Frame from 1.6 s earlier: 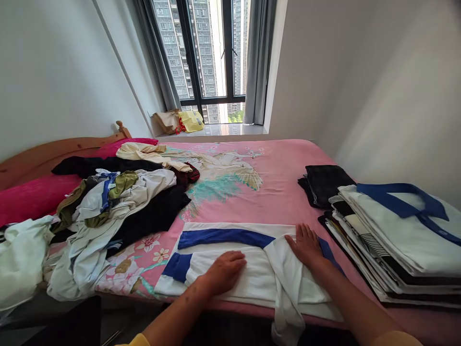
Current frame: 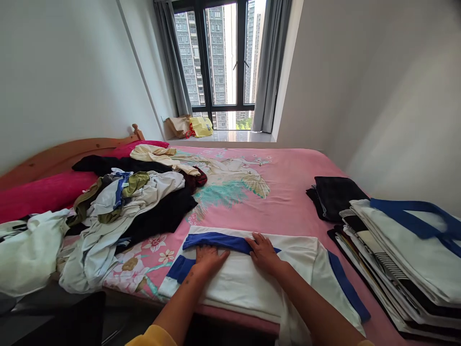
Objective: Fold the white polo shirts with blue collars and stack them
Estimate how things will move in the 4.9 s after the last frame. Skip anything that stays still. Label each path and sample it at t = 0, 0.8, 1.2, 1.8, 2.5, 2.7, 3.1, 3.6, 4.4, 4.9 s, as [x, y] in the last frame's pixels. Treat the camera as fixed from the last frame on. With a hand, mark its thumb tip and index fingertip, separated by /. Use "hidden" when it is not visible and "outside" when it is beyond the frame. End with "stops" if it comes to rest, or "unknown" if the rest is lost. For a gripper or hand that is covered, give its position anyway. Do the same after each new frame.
white long-sleeved polo shirt with blue collar and cuffs: [259, 274] [264, 277] [263, 275] [255, 269] [259, 273] [262, 274] [267, 277] [267, 280] [265, 292] [262, 302]
left hand: [228, 251]/[219, 246] [211, 245]/[212, 232] [208, 240]/[215, 232] [225, 244]/[220, 236] [330, 340]/outside outside outside outside/[282, 340] outside outside
right hand: [253, 251]/[247, 238] [232, 253]/[229, 239] [238, 238]/[235, 234] [288, 245]/[290, 235] [298, 259]/[298, 245] [299, 259]/[298, 245] [299, 260]/[298, 246] [301, 261]/[299, 248] outside outside

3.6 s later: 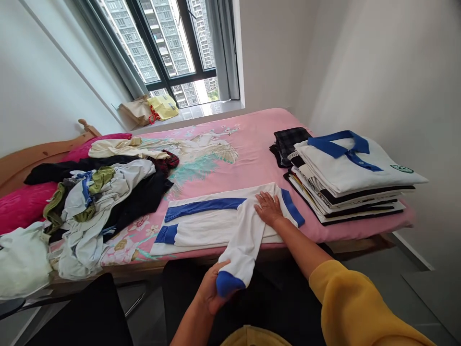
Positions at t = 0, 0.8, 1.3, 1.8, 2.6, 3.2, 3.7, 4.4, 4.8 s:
white long-sleeved polo shirt with blue collar and cuffs: [229, 223] [219, 228] [216, 234] [217, 232] [215, 231] [223, 226] [225, 222] [228, 218] [229, 217]
left hand: [233, 261]/[239, 254] [233, 264]/[230, 263] [241, 272]/[243, 267] [242, 273]/[242, 275] [245, 307]/[254, 298] [218, 282]/[225, 269] [226, 276]/[226, 254] [221, 257]/[219, 249] [228, 280]/[225, 283]
right hand: [257, 203]/[257, 195] [253, 261]/[254, 262] [258, 270]/[257, 268] [257, 270]/[255, 264] [262, 291]/[255, 286] [266, 246]/[257, 243] [240, 259]/[237, 260] [241, 264]/[236, 254] [259, 233]/[254, 233]

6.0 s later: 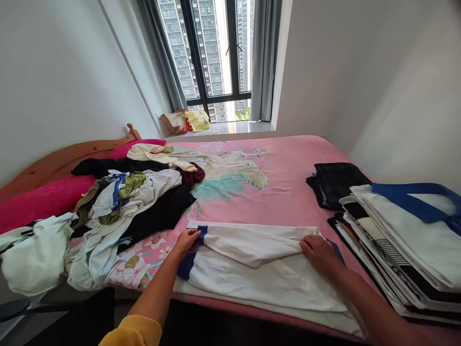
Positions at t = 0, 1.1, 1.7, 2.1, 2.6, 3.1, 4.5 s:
white long-sleeved polo shirt with blue collar and cuffs: [261, 264] [259, 267] [252, 263] [251, 263] [251, 260] [251, 260] [254, 263]
left hand: [200, 227]/[200, 227] [205, 236]/[201, 238] [209, 236]/[205, 229] [264, 271]/[260, 270] [274, 258]/[268, 263] [273, 267]/[272, 276] [198, 233]/[194, 229]
right hand: [302, 242]/[302, 247] [294, 240]/[294, 243] [293, 237]/[294, 241] [288, 232]/[292, 239] [285, 232]/[286, 235] [286, 233]/[288, 233] [307, 261]/[302, 257]

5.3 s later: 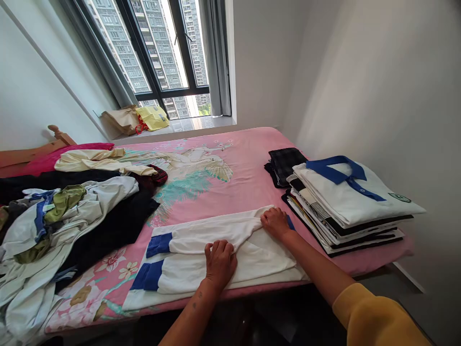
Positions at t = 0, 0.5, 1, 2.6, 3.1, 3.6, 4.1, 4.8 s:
left hand: [230, 254]/[233, 252] [227, 250]/[237, 247] [230, 243]/[233, 231] [174, 244]/[173, 236] [175, 239]/[171, 243] [161, 243]/[158, 236] [177, 256]/[183, 246] [197, 247]/[189, 231]
right hand: [263, 215]/[265, 220] [258, 217]/[255, 217] [266, 221]/[261, 219] [232, 245]/[233, 232] [231, 244]/[232, 231] [231, 244]/[232, 231] [224, 260]/[230, 232] [211, 248]/[215, 231]

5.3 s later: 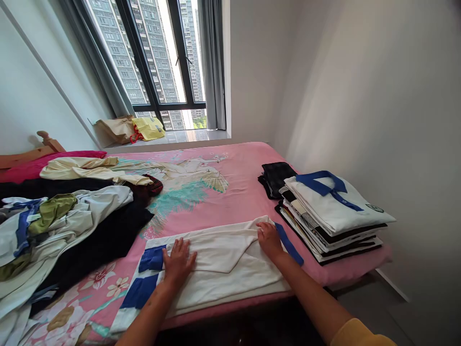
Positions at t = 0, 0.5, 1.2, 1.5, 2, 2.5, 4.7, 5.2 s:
white long-sleeved polo shirt with blue collar and cuffs: [215, 266] [216, 264] [218, 262] [219, 260] [219, 260] [220, 258] [215, 273] [215, 273]
left hand: [194, 253]/[191, 241] [226, 242]/[225, 230] [241, 236]/[244, 227] [242, 239]/[250, 224] [246, 237]/[250, 222] [249, 242]/[248, 222] unknown
right hand: [261, 229]/[256, 225] [251, 233]/[250, 226] [267, 233]/[262, 230] [266, 229]/[263, 228] [262, 224]/[257, 222] [266, 230]/[255, 224] [222, 311]/[214, 302] [211, 338]/[204, 337]

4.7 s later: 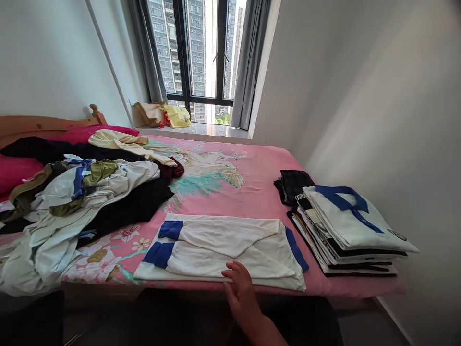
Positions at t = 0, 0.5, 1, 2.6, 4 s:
white long-sleeved polo shirt with blue collar and cuffs: [225, 250] [225, 250] [225, 250] [231, 248] [243, 252]
right hand: [228, 283]/[222, 274] [217, 301]/[211, 298] [175, 273]/[170, 257] [203, 226]/[190, 221] [191, 226]/[197, 217]

